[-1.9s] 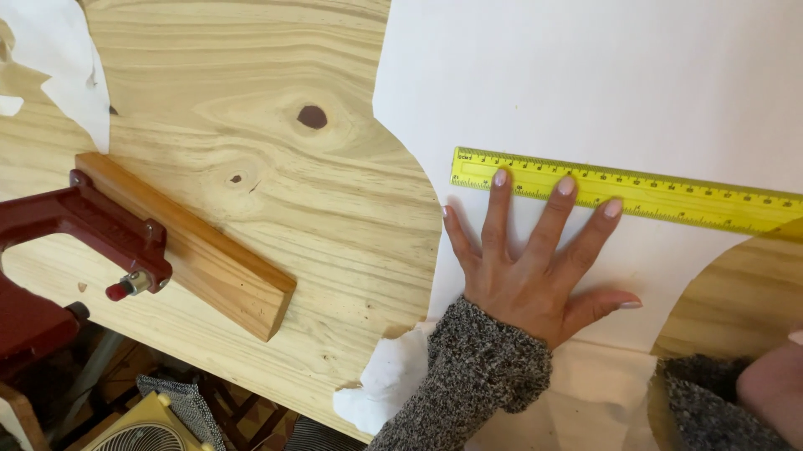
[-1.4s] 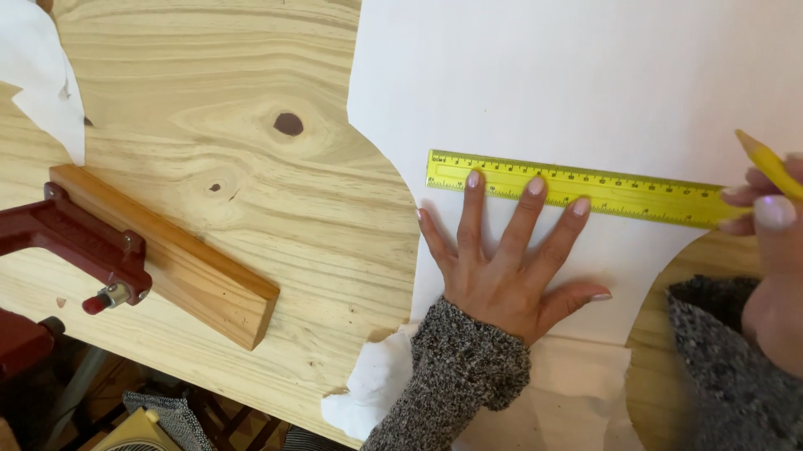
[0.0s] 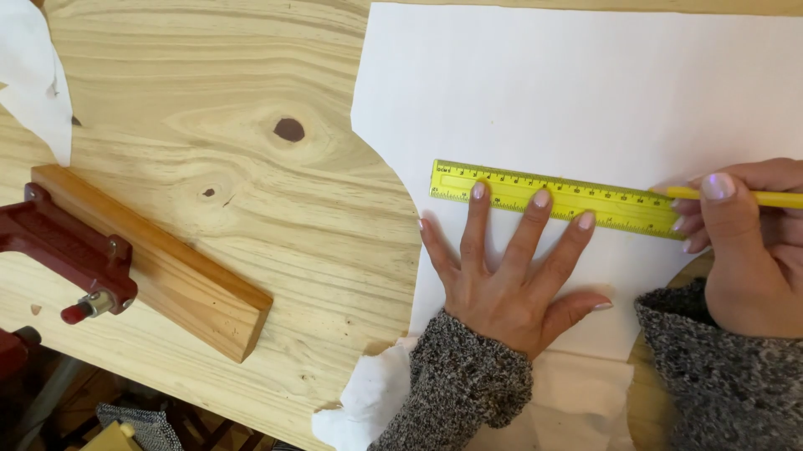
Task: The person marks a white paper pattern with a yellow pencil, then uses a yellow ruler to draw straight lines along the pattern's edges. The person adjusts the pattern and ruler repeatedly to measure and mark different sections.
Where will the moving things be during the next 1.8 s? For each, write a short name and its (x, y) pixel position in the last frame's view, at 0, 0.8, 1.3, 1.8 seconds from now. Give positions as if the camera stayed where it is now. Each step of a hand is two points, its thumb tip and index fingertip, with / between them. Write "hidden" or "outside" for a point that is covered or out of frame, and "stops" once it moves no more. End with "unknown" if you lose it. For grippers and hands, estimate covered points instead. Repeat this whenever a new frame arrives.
right hand: (722, 169)/(696, 178) (709, 175)/(680, 184) (706, 179)/(679, 180) (713, 172)/(686, 181)

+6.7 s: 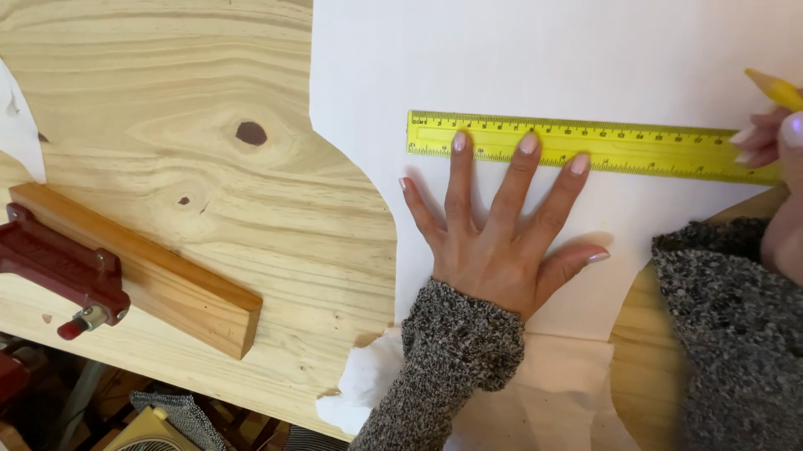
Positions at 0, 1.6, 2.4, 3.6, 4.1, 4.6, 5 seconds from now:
yellow ruler: (615, 147) (604, 149) (590, 139) (600, 145) stops
yellow pencil: (780, 91) hidden (705, 121) (746, 140) (750, 142) (762, 140) (760, 142)
left hand: (621, 251)/(580, 160) (618, 250)/(577, 166) (618, 247)/(580, 167) (616, 240)/(580, 163) stops

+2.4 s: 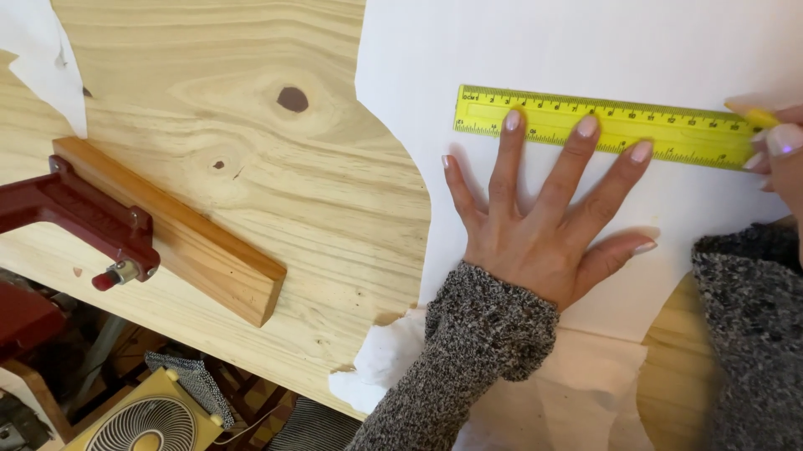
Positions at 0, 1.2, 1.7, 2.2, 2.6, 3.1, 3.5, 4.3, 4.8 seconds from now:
yellow ruler: (640, 129) (661, 131) stops
yellow pencil: (765, 120) outside outside outside outside outside outside stops
right hand: (781, 131)/(771, 125) (758, 125)/(760, 109) (761, 131)/(727, 98) (758, 115)/(749, 98) (768, 106)/(754, 96) (770, 101)/(739, 92) (798, 103)/(790, 91) (777, 105)/(781, 92) (770, 108)/(756, 93)

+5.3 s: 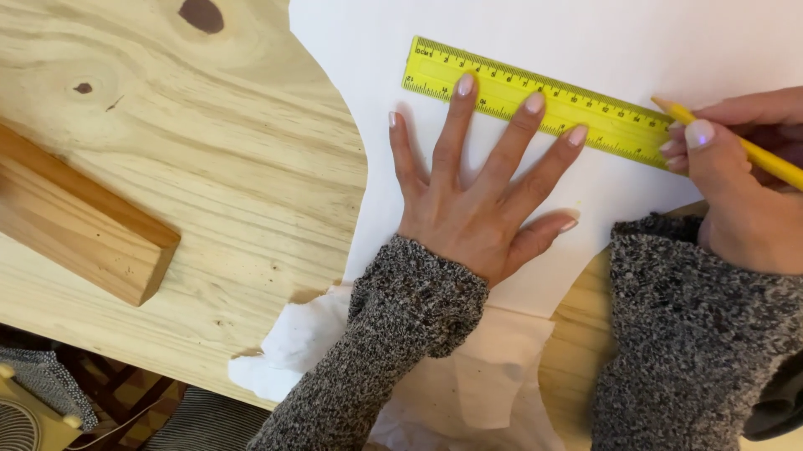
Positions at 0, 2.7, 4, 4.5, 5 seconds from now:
yellow ruler: (598, 124) (719, 206) (724, 211) (706, 215) (724, 232)
yellow pencil: (753, 153) outside outside hidden hidden
left hand: (585, 216)/(579, 132) (598, 267)/(633, 200) (589, 269)/(629, 202) (562, 253)/(614, 195) (574, 266)/(629, 207)
right hand: (694, 114)/(698, 108) outside outside unknown

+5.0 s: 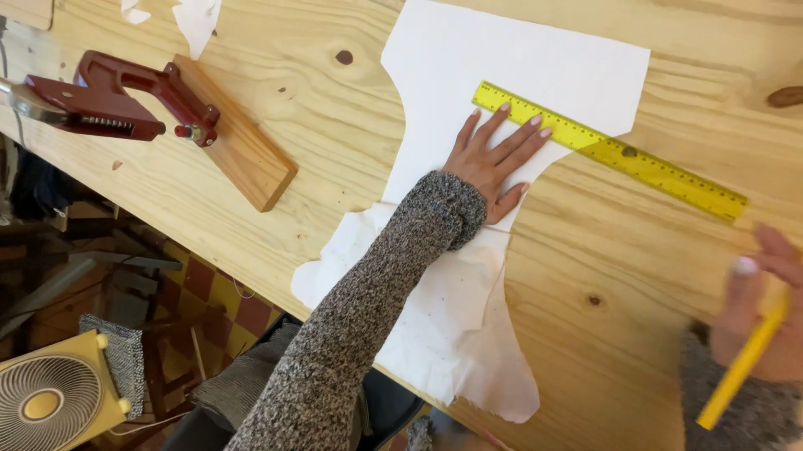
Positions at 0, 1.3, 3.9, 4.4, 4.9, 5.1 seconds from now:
yellow ruler: (602, 148) (634, 131) (630, 130) (635, 125) (620, 111) (624, 117)
yellow pencil: hidden (675, 247) (675, 255) (672, 239) (672, 260) (620, 201)
left hand: (527, 184)/(545, 132) (613, 132)/(612, 109) (610, 135)/(604, 112) (606, 130)/(606, 108) (597, 116)/(594, 117) (591, 134)/(598, 122)

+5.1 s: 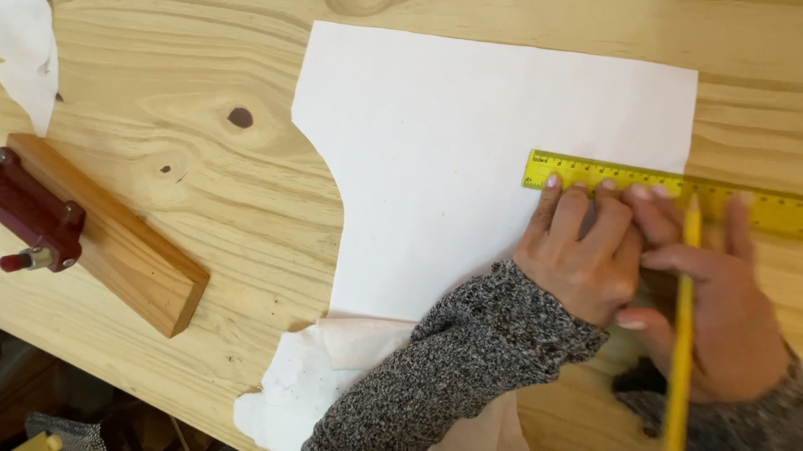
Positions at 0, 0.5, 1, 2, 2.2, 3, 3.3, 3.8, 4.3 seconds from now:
yellow ruler: (678, 194) (711, 194) (629, 185) (655, 187) (659, 187) (665, 190) (670, 188) (677, 190) (764, 206)
yellow pencil: (684, 319) (672, 277) (681, 194) (713, 334) (715, 340) (716, 304) (718, 294) (715, 286) outside
left hand: (624, 222)/(630, 198) (662, 235)/(627, 187) (605, 205)/(617, 186) (614, 213)/(618, 181) (619, 205)/(620, 180) (620, 211)/(626, 180) (623, 209)/(628, 179) (637, 203)/(626, 186) (647, 227)/(633, 181)
right hand: (635, 305)/(651, 267) (642, 261)/(680, 204) (633, 160)/(689, 127) (690, 250)/(694, 237) (695, 250)/(698, 241) (677, 250)/(692, 229) (677, 244)/(692, 223) (676, 241)/(690, 221) outside

